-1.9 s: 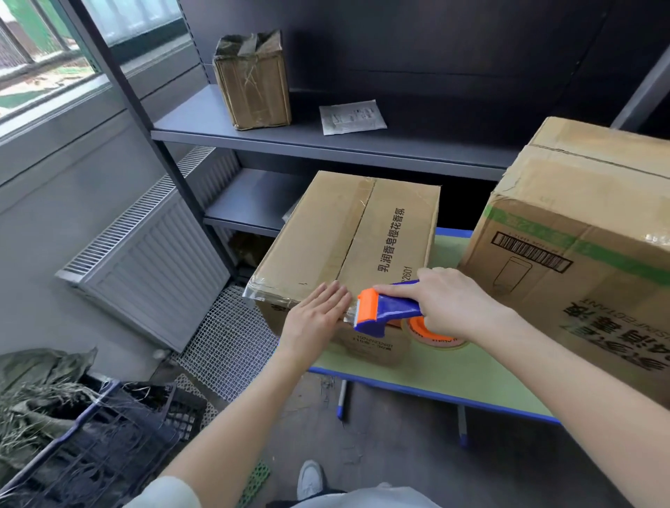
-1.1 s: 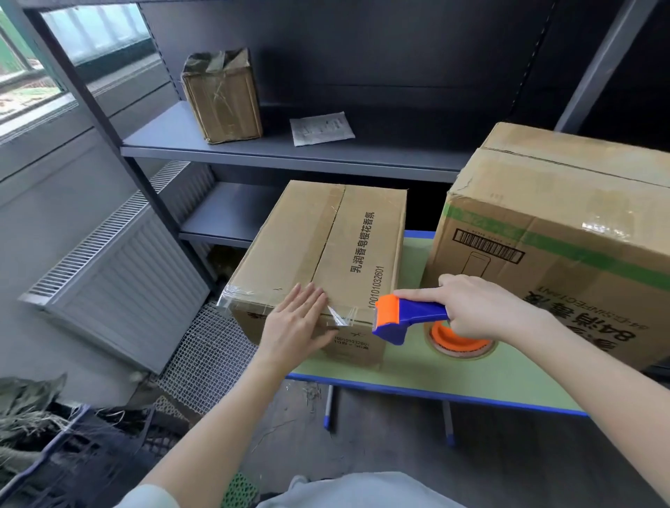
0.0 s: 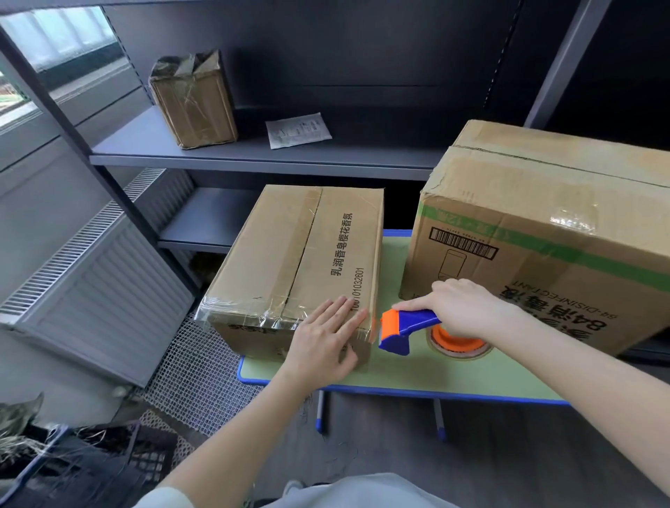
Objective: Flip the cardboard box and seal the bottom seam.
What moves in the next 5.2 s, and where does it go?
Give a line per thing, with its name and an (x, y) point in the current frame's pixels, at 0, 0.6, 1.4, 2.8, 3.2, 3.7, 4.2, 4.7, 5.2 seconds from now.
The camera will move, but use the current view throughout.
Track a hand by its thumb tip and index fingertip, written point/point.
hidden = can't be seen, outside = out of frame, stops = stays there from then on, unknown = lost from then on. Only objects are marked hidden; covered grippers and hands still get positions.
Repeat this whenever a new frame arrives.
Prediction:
orange and blue tape dispenser: (431, 328) (436, 319) (446, 207) (520, 180) stops
left hand: (348, 343)/(363, 309) (383, 334)/(366, 315) (375, 325)/(369, 315) (329, 322)/(334, 316) (331, 329)/(332, 321) (325, 328)/(332, 319) (278, 326)/(288, 311) (240, 328)/(248, 310) (203, 308)/(195, 317)
right hand: (426, 302)/(384, 288) (428, 299)/(392, 284) (437, 233)/(468, 163) (336, 320)/(327, 300) (353, 330)/(333, 308) (360, 327)/(331, 308) (317, 321)/(297, 298) (264, 316)/(246, 291) (215, 317)/(206, 298)

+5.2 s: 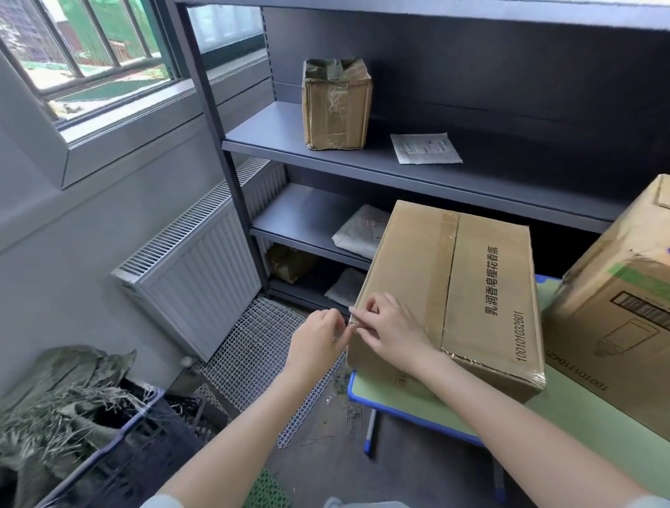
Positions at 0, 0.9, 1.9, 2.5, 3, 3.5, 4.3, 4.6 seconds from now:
medium brown cardboard box with black Chinese text: (449, 291) (449, 291) (452, 294) (448, 314) (446, 313) (430, 328) (441, 320) (445, 320)
left hand: (353, 322)/(338, 327) (361, 320)/(339, 322) (415, 331)/(412, 313) (443, 354)/(434, 325) (428, 349)/(428, 338) (464, 380)/(461, 338) (422, 343)/(412, 319) (396, 338)/(384, 307)
right hand: (360, 333)/(352, 311) (356, 329)/(360, 329) (429, 359)/(424, 312) (441, 385)/(453, 319) (407, 392)/(441, 321) (498, 426)/(474, 336) (500, 368)/(483, 318) (402, 394)/(420, 325)

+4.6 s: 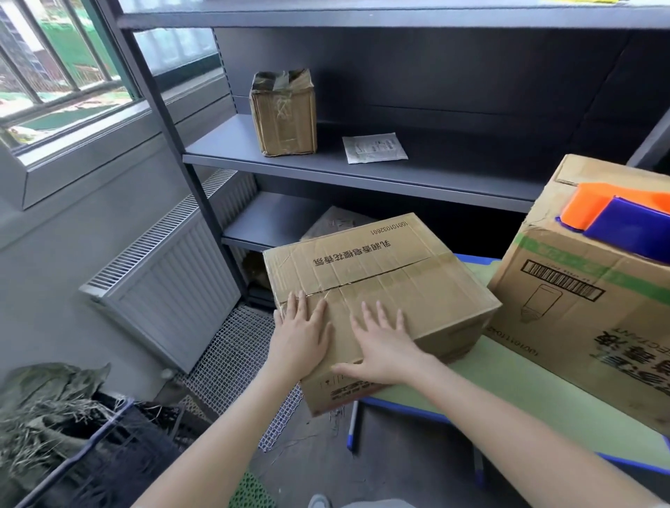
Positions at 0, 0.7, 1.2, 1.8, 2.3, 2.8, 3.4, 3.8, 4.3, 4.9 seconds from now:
medium brown cardboard box with black Chinese text: (375, 300) (377, 303) (370, 300) (400, 279) stops
orange and blue tape dispenser: (623, 221) (623, 221) (623, 221) (623, 221) (623, 221) (633, 218) (613, 221) (466, 249) (399, 293) (372, 307)
left hand: (329, 319)/(320, 293) (310, 328)/(321, 306) (352, 361)/(341, 357) (400, 365)/(404, 319) (466, 264)/(469, 258) (557, 204)/(565, 182) (549, 193)/(556, 196) (408, 233)/(412, 242) (351, 290)/(349, 302) (293, 301)/(288, 317)
right hand: (329, 367)/(352, 306) (338, 389)/(347, 317) (410, 387)/(374, 323) (424, 338)/(425, 295) (513, 255)/(504, 239) (610, 231)/(649, 203) (603, 250)/(634, 199) (460, 278)/(470, 231) (403, 296)/(378, 252) (386, 282)/(340, 264)

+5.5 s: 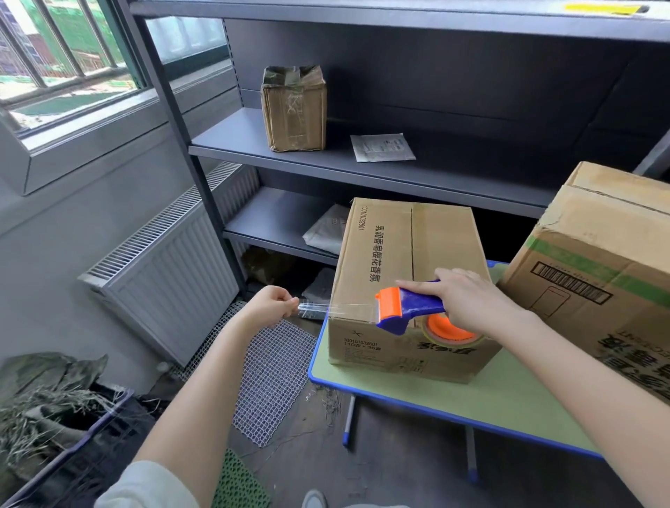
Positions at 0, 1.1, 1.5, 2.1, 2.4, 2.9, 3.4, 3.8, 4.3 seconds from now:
medium brown cardboard box with black Chinese text: (412, 283) (412, 283) (416, 283) (400, 278) (400, 279) (401, 279) (393, 273) stops
orange and blue tape dispenser: (424, 312) (431, 319) (437, 318) (411, 307) (467, 317) (479, 326) (443, 320) (495, 332) (552, 355)
left hand: (300, 297)/(295, 311) (337, 319)/(319, 336) (380, 338)/(371, 318) (342, 315)/(343, 302) (339, 319)/(344, 301) (400, 344)/(397, 301) (391, 312)/(384, 302) (392, 319)/(378, 303) (429, 347)/(422, 303)
right hand: (434, 283)/(390, 264) (431, 295)/(398, 269) (430, 297)/(402, 269) (410, 289)/(378, 264) (472, 294)/(430, 270) (475, 299)/(441, 275) (437, 296)/(409, 271) (502, 312)/(457, 283) (548, 336)/(507, 302)

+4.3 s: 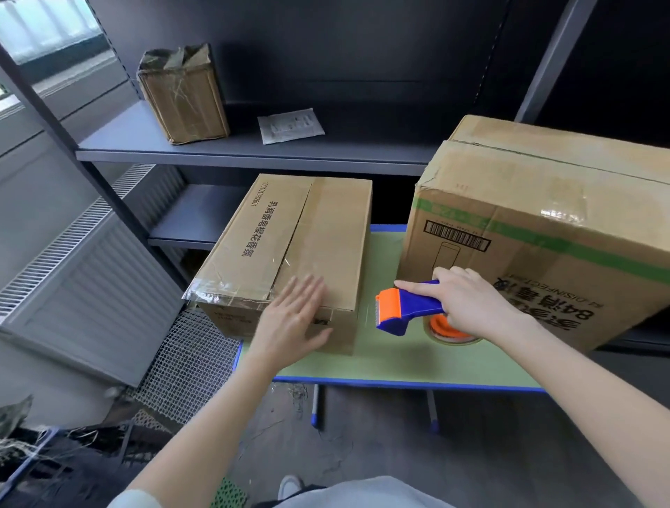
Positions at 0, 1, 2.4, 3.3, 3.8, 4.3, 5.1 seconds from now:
orange and blue tape dispenser: (424, 311) (411, 280) (340, 252) stops
left hand: (330, 324)/(321, 282) (354, 337)/(360, 301) (206, 286)/(210, 274) (207, 303)/(206, 322) (210, 314)/(211, 315) (213, 301)/(195, 310) (248, 301)/(238, 284)
right hand: (433, 292)/(393, 266) (412, 285)/(409, 235) (265, 302)/(254, 279) (207, 307)/(196, 292) (206, 322)/(203, 286) (216, 318)/(212, 298) (286, 309)/(275, 281)

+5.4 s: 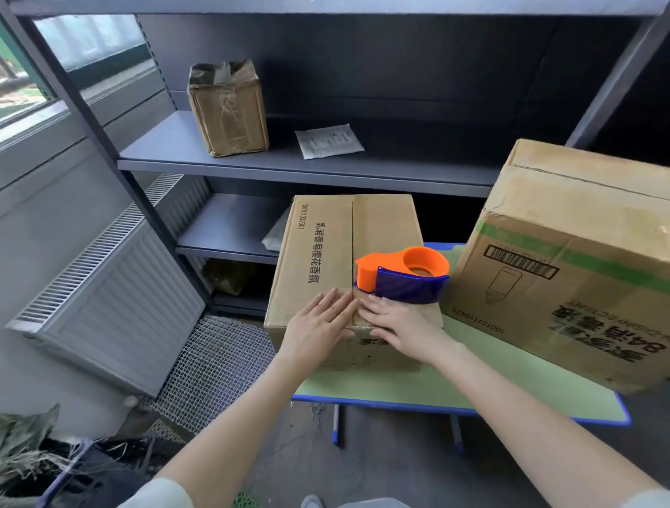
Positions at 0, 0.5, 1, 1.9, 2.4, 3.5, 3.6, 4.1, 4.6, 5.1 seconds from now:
orange and blue tape dispenser: (402, 275) (402, 275) (402, 275) (402, 275) (402, 275) (403, 273) (407, 267) (555, 189) (577, 194) (584, 197)
left hand: (353, 328)/(351, 301) (397, 331)/(386, 307) (433, 329)/(435, 312) (442, 331)/(441, 312) (413, 341)/(442, 313) (370, 301)/(375, 276) (370, 297)/(378, 269) (485, 220)/(499, 185) (487, 219)/(508, 183) (347, 282)/(354, 257)
right hand: (369, 329)/(355, 301) (400, 331)/(385, 300) (454, 314)/(439, 303) (433, 321)/(439, 310) (435, 324)/(442, 317) (407, 280)/(405, 249) (410, 276)/(407, 242) (552, 207)/(562, 165) (573, 226)/(585, 176) (383, 285)/(369, 257)

